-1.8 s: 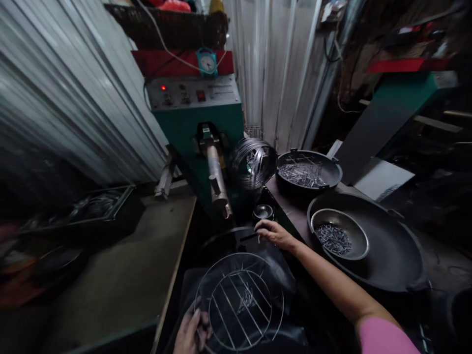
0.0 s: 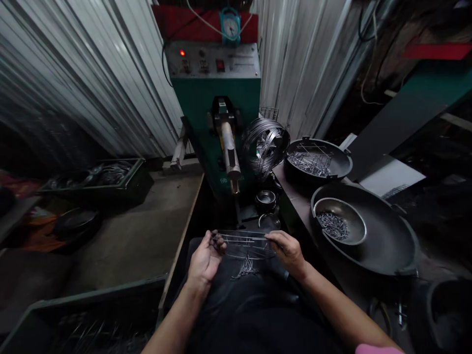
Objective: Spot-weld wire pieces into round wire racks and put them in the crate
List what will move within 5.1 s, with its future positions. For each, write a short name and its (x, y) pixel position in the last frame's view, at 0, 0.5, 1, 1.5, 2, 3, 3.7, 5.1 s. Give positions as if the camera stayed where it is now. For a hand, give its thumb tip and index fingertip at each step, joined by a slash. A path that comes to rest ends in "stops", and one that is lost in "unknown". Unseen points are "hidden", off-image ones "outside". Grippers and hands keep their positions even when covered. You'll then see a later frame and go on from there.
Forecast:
round wire rack: (243, 248) (246, 246) (249, 239) (245, 225) (242, 210) (240, 205) (239, 205) (236, 214)
large wire ring: (245, 237) (247, 235) (248, 229) (245, 216) (241, 202) (239, 196) (238, 194) (239, 202)
left hand: (211, 232)/(215, 232) (239, 263)/(239, 230) (240, 247)/(238, 234) (236, 231)/(235, 224) (232, 215)/(231, 211) (232, 208)/(230, 203) (231, 206)/(228, 201) (257, 222)/(247, 219)
right hand: (270, 241)/(263, 238) (261, 231)/(256, 228) (266, 229)/(258, 228) (257, 216)/(261, 219) (249, 201)/(253, 204) (244, 195)/(248, 197) (242, 191)/(247, 193) (262, 214)/(261, 218)

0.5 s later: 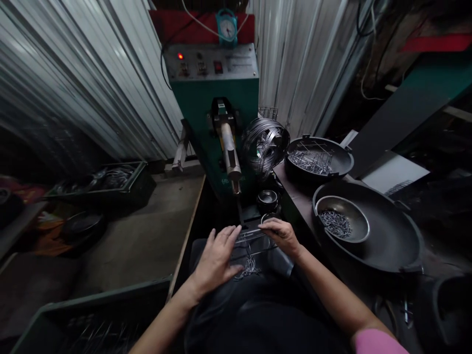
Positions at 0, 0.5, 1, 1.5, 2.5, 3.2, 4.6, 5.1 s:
round wire rack: (249, 246) (251, 239) (247, 225) (243, 210) (241, 206) (241, 206) (238, 215) (240, 218)
large wire ring: (249, 235) (251, 229) (247, 216) (243, 202) (241, 197) (239, 195) (241, 203) (242, 210)
left hand: (243, 264)/(241, 230) (243, 247)/(241, 234) (238, 231)/(237, 225) (234, 216)/(233, 211) (234, 209)/(232, 204) (233, 207)/(230, 202) (260, 222)/(249, 219) (254, 224)/(242, 224)
right hand: (263, 231)/(258, 228) (268, 228)/(260, 228) (258, 216)/(262, 219) (250, 202)/(255, 205) (245, 195)/(250, 198) (244, 191)/(248, 193) (264, 214)/(263, 218) (321, 257)/(318, 253)

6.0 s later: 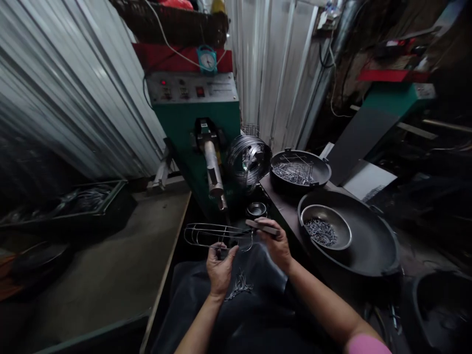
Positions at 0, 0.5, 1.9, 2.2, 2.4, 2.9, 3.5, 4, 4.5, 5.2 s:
round wire rack: (218, 239) (211, 238) (220, 222) (217, 223) (208, 225) (214, 230) (214, 228) (217, 224) (220, 219) (222, 222)
large wire ring: (218, 230) (211, 230) (220, 215) (217, 216) (208, 218) (214, 223) (214, 221) (217, 217) (219, 211) (222, 215)
flat metal spacer block: (262, 228) (238, 231) (245, 212) (237, 213) (235, 210) (238, 215) (236, 217) (234, 212) (238, 204) (242, 212)
left hand: (235, 247)/(224, 246) (231, 245)/(221, 244) (228, 222)/(221, 225) (221, 224)/(212, 227) (217, 226)/(207, 229) (208, 229)/(202, 235) (209, 228)/(202, 233) (209, 225)/(204, 229) (211, 220)/(206, 223) (224, 225)/(217, 225)
right hand: (260, 232)/(259, 225) (232, 232)/(232, 227) (243, 212)/(244, 209) (232, 214)/(232, 211) (230, 212)/(231, 211) (236, 214)/(238, 211) (232, 217)/(234, 214) (229, 212)/(230, 212) (232, 206)/(233, 205) (241, 214)/(242, 210)

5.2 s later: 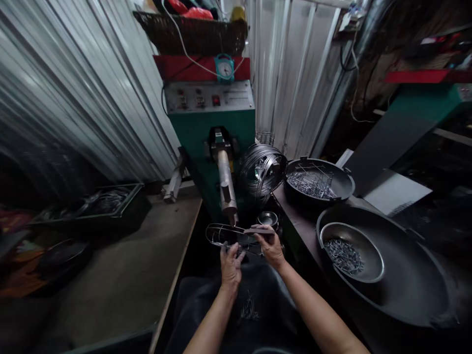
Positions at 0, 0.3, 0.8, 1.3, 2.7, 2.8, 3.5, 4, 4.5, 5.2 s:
round wire rack: (234, 240) (230, 244) (228, 239) (234, 243) (233, 238) (233, 237) (235, 242) (234, 252) (233, 247) (230, 244)
large wire ring: (234, 232) (230, 235) (228, 232) (234, 232) (232, 228) (232, 227) (237, 233) (235, 242) (236, 238) (230, 235)
flat metal spacer block: (257, 233) (249, 230) (245, 228) (259, 223) (247, 225) (251, 222) (270, 232) (255, 238) (252, 233) (246, 231)
left hand: (236, 245)/(228, 243) (224, 244)/(225, 246) (223, 240)/(223, 241) (227, 244)/(221, 242) (232, 241)/(225, 236) (237, 247)/(222, 237) (245, 249)/(236, 241) (242, 254)/(227, 251) (241, 252)/(226, 248) (237, 247)/(224, 244)
right hand: (255, 235)/(256, 231) (246, 232)/(248, 228) (241, 230)/(243, 228) (255, 224)/(254, 224) (242, 226)/(245, 226) (247, 227)/(249, 226) (269, 233)/(270, 229) (251, 241)/(251, 236) (245, 236)/(247, 234) (241, 233)/(242, 231)

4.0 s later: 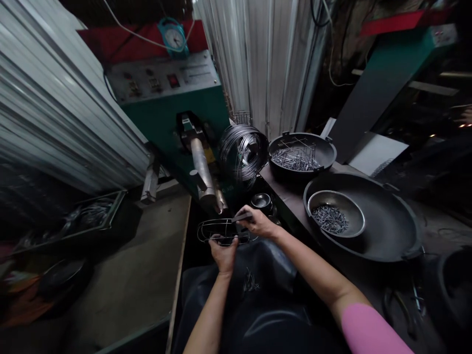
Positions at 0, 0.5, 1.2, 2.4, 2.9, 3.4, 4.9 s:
round wire rack: (227, 235) (226, 231) (222, 229) (225, 228) stops
large wire ring: (227, 226) (227, 222) (221, 220) (224, 220) (222, 217) (221, 220) (225, 218)
flat metal spacer block: (243, 218) (239, 214) (233, 214) (242, 208) (233, 205) (235, 207) (246, 200)
left hand: (236, 235)/(221, 236) (234, 234)/(219, 233) (230, 230)/(216, 230) (223, 228)/(213, 230) (219, 227)/(210, 231) (218, 231)/(210, 234) (229, 228)/(213, 229)
right hand: (238, 222)/(238, 218) (233, 218)/(235, 216) (229, 216)/(230, 215) (237, 213)/(238, 209) (228, 209)/(230, 207) (230, 210)/(231, 207) (241, 200)/(245, 197)

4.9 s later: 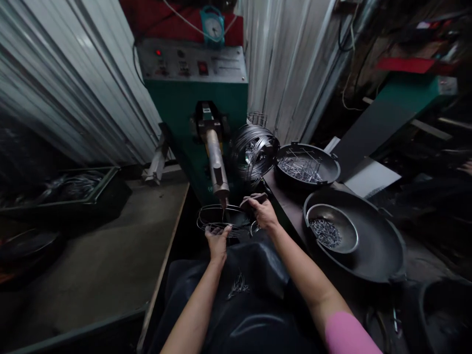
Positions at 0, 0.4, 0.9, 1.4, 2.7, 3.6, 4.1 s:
round wire rack: (226, 224) (230, 228) (220, 232) (215, 234) (221, 235) stops
large wire ring: (226, 215) (231, 218) (222, 222) (217, 225) (221, 226) stops
flat metal spacer block: (253, 201) (263, 214) (270, 200) (239, 225) (248, 226) (241, 216) (237, 220)
left hand: (229, 226)/(212, 224) (231, 229)/(222, 229) (218, 235)/(217, 237) (213, 239)/(211, 241) (217, 237)/(211, 235) stops
right hand: (249, 200)/(252, 198) (259, 216)/(260, 211) (263, 202)/(262, 199) (236, 231)/(236, 229) (242, 229)/(242, 221) (240, 220)/(237, 214) (239, 223)/(234, 218)

